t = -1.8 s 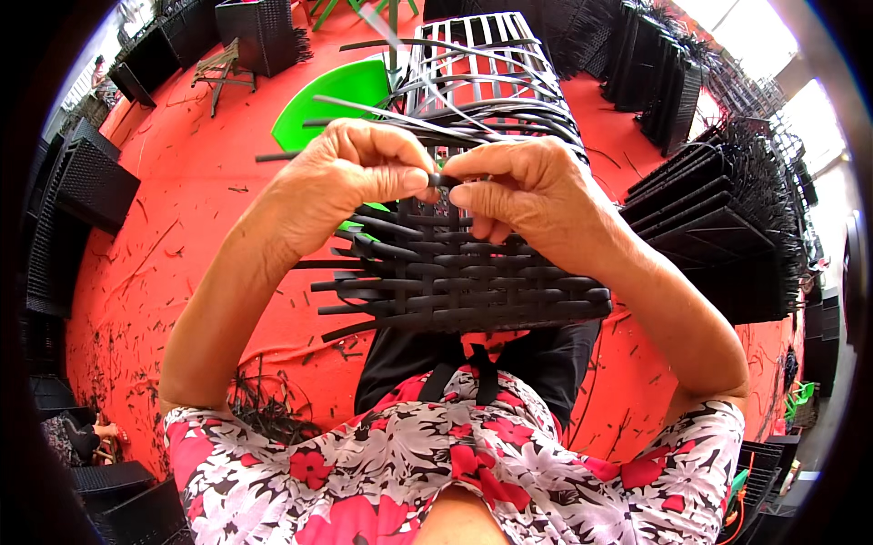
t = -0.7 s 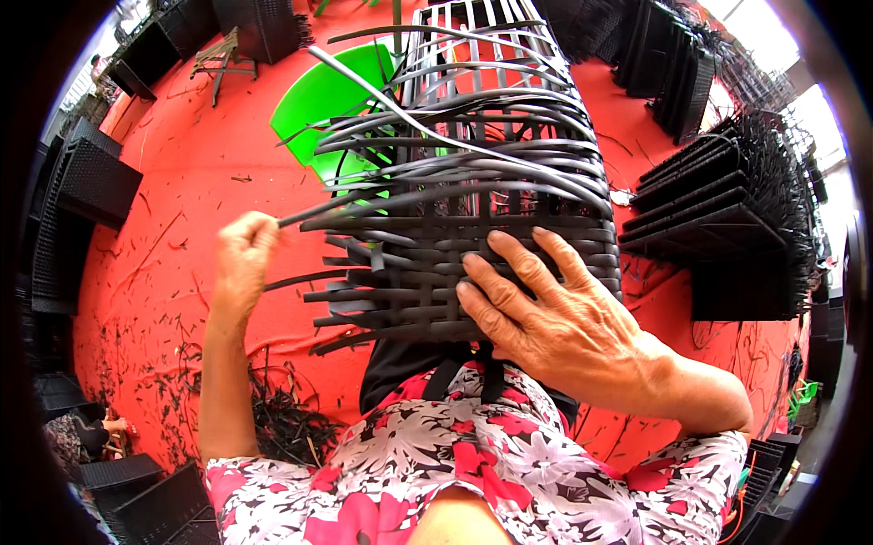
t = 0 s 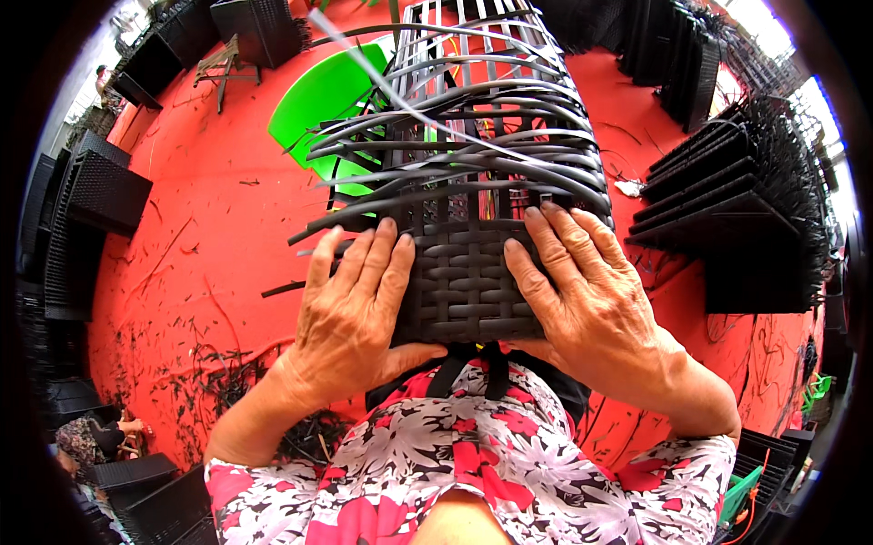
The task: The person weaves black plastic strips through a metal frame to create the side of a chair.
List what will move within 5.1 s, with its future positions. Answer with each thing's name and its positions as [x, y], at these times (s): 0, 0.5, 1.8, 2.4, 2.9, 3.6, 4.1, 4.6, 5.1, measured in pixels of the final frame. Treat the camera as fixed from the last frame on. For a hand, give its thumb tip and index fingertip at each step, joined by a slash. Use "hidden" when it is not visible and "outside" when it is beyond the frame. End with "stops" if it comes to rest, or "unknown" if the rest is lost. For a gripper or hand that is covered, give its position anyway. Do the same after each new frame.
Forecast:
partly woven metal chair frame: [484, 191] [506, 172] [566, 182] [498, 174] [508, 160] [496, 174] [493, 174] [494, 171] [482, 182]
black plastic strip: hidden hidden [603, 192] [580, 203] [540, 213] [507, 210] [525, 190] [520, 184] [459, 186]
left hand: [436, 350]/[405, 238] [449, 242]/[475, 209] [500, 213]/[504, 204] [541, 211]/[532, 203] [517, 208]/[522, 197] [503, 220]/[512, 206] [505, 206]/[510, 203] [509, 208]/[517, 202] [413, 158]/[415, 152]
right hand: [522, 344]/[515, 249] [607, 215]/[615, 195] [664, 178]/[671, 178] [606, 207]/[608, 192] [554, 234]/[539, 204] [529, 214]/[530, 209] [545, 187]/[541, 176] [540, 192]/[533, 184] [489, 190]/[481, 186]

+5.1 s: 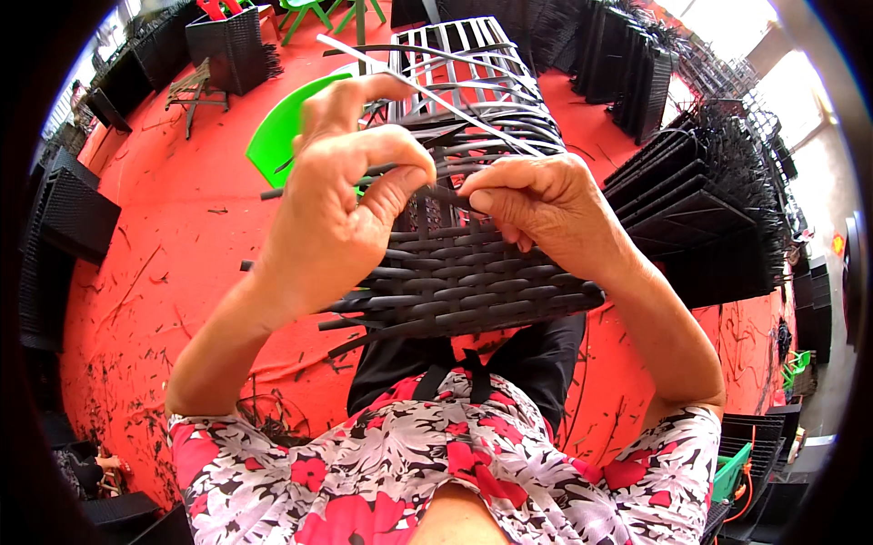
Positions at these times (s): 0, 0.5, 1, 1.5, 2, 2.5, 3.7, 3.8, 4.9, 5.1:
black plastic strip: [450, 198] [455, 213] [463, 214] [445, 213] [451, 207] [423, 170] [408, 216] stops
left hand: [410, 172]/[413, 166] [425, 223]/[421, 220] [427, 222]/[423, 215] [430, 213]/[447, 206] [427, 215]/[432, 207] [415, 182]/[416, 171] [397, 212]/[382, 221] [398, 212]/[384, 221] [407, 225]/[401, 215] [394, 226]/[393, 211]
right hand: [476, 201]/[467, 198] [488, 211]/[499, 212] [504, 202]/[496, 200] [470, 211]/[462, 211] [472, 201]/[461, 196] [436, 183]/[425, 181] [437, 227]/[427, 222] [435, 227]/[425, 223] [448, 228]/[429, 225] [432, 223]/[423, 220]

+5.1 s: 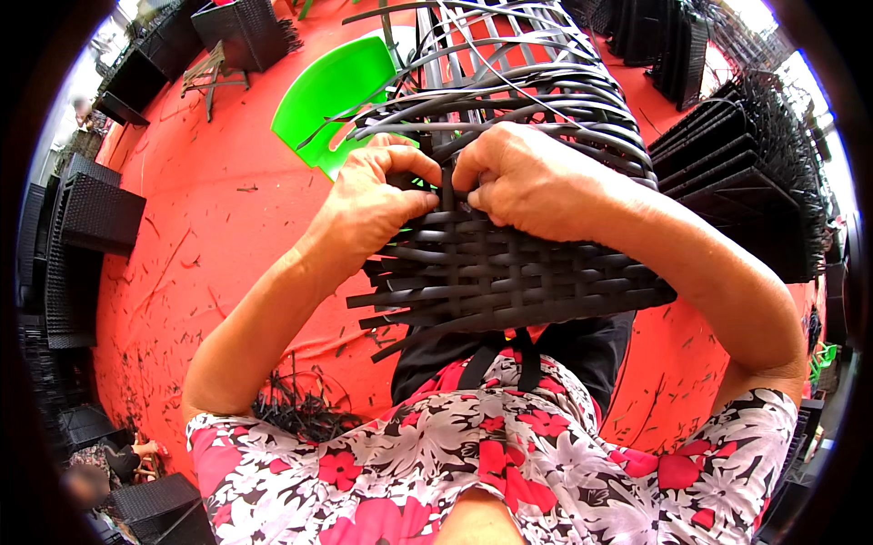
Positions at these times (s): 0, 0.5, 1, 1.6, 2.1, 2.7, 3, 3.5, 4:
partly woven metal chair frame: [521, 163] [538, 164] [557, 153] [547, 162] [566, 165] [541, 158] [559, 154] [525, 147] [520, 155]
black plastic strip: [454, 195] [476, 214] hidden hidden hidden hidden hidden hidden hidden
black plastic strip: hidden hidden [594, 161] [553, 155] [598, 121] [621, 161] [716, 69] outside [433, 49]
left hand: [437, 201]/[436, 184] [283, 270]/[274, 277] [489, 214]/[520, 201] [540, 175]/[535, 164] [499, 65]/[485, 79] [592, 144]/[572, 181] [555, 154]/[557, 166] [589, 337]/[643, 245] [598, 335]/[644, 255]
right hand: [482, 198]/[471, 193] [519, 383]/[495, 340] [638, 189]/[635, 178] [577, 169]/[570, 154] [677, 176]/[651, 148] [658, 179]/[646, 141] [712, 80]/[677, 72] [581, 10]/[580, 51] [469, 78]/[516, 114]

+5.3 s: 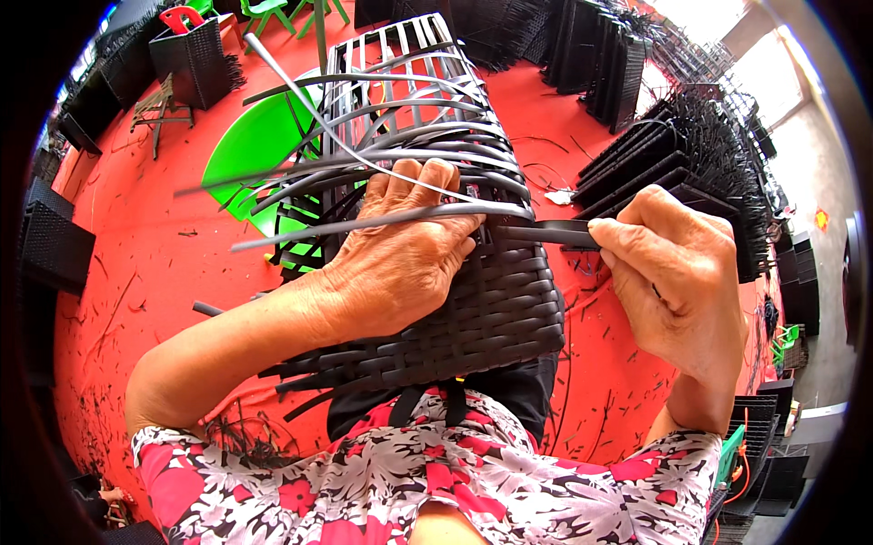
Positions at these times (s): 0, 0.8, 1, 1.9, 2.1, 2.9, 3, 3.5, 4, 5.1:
partly woven metal chair frame: [426, 211] [425, 212] [424, 213] [408, 220] [411, 218] [413, 214] [411, 215] [415, 216] [408, 222] [442, 212]
black plastic strip: [546, 234] [538, 230] [529, 229] [410, 245] [418, 241] [408, 221] [386, 199] [376, 248] [315, 250] hidden
left hand: [465, 243]/[474, 210] [439, 206]/[467, 191] [447, 229]/[446, 219] [387, 223]/[398, 236] [388, 239]/[400, 228] [398, 226]/[397, 220] [381, 225]/[377, 223] [359, 260]/[362, 247] [245, 254]/[244, 259] [393, 216]/[389, 196]
right hand: [618, 248]/[609, 227] [600, 241]/[596, 227] [586, 244]/[581, 229] [437, 251]/[416, 227] [454, 244]/[457, 235] [442, 227]/[424, 217] [415, 222]/[403, 212] [405, 238]/[402, 236] [428, 260]/[410, 246] [481, 226]/[473, 204]

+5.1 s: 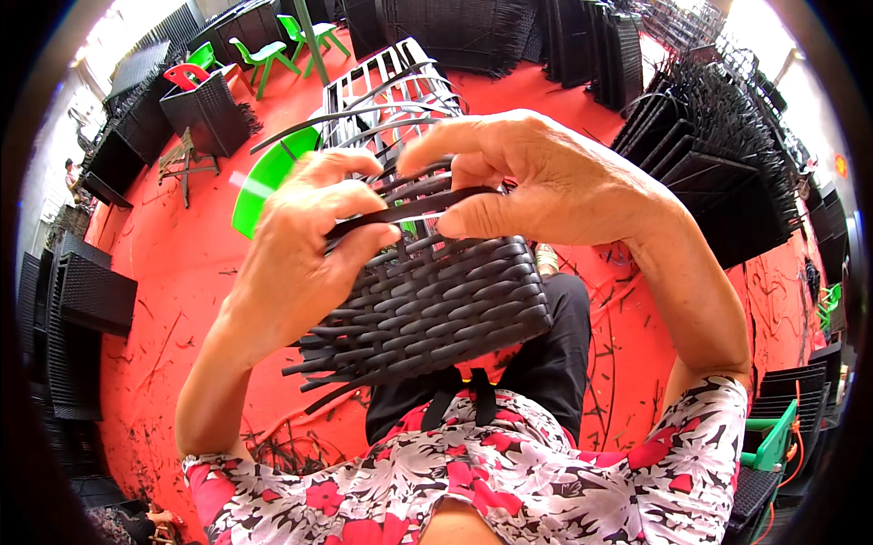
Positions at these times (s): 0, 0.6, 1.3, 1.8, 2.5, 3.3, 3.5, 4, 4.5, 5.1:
partly woven metal chair frame: [423, 218] [413, 220] [415, 222] [416, 222] [405, 212] [409, 222] [405, 223] [422, 221] [407, 222] [420, 224]
black plastic strip: [409, 211] [447, 198] [473, 212] [477, 195] [426, 229] [396, 201] [384, 236] [391, 242] [349, 235] [361, 254]
left hand: [384, 227]/[379, 212] [451, 222]/[454, 245] [462, 243]/[461, 235] [472, 215]/[478, 207] [403, 236]/[417, 235] [393, 206]/[387, 223] [377, 230]/[381, 237] [386, 258]/[391, 253] [329, 239]/[336, 232] [332, 227]/[343, 224]
right hand: [451, 224]/[449, 207] [488, 224]/[468, 197] [528, 231]/[519, 218] [508, 204]/[485, 176] [446, 230]/[441, 219] [407, 204]/[404, 203] [397, 224]/[392, 227] [401, 239]/[397, 229] [375, 232]/[376, 227] [387, 244]/[390, 243]

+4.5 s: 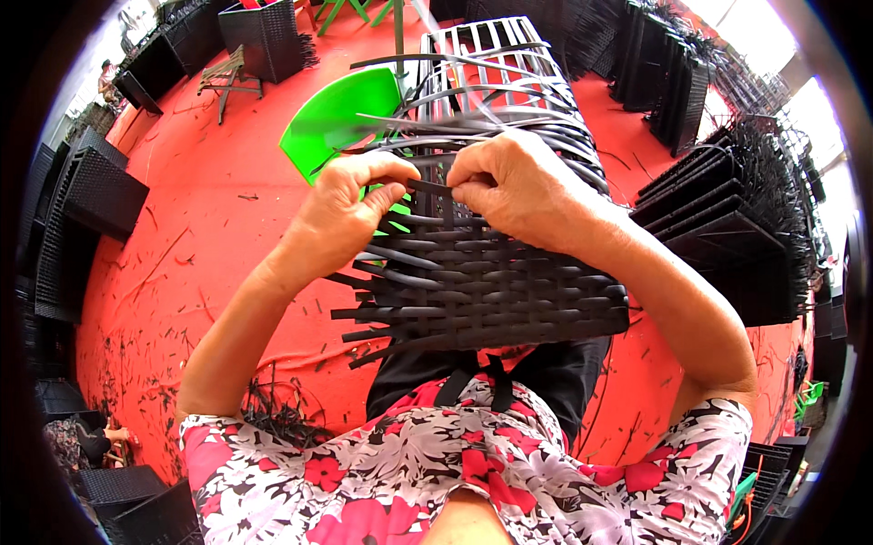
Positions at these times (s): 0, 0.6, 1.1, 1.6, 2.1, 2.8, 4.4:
partly woven metal chair frame: [498, 193] [501, 199] [501, 198] [518, 189] [500, 192] stops
black plastic strip: [431, 188] [430, 211] [421, 199] [426, 194] [423, 203] [430, 226] hidden
left hand: [409, 186]/[416, 181] [407, 174]/[414, 176] [417, 192]/[411, 202] [406, 199]/[419, 187] [410, 205]/[425, 185] [355, 223]/[354, 223] [538, 208]/[536, 200]
right hand: [463, 193]/[462, 189] [465, 209]/[464, 209] [443, 205]/[435, 194] [469, 231]/[463, 216] [469, 221]/[458, 210] [520, 224]/[510, 215] [614, 192]/[629, 194]

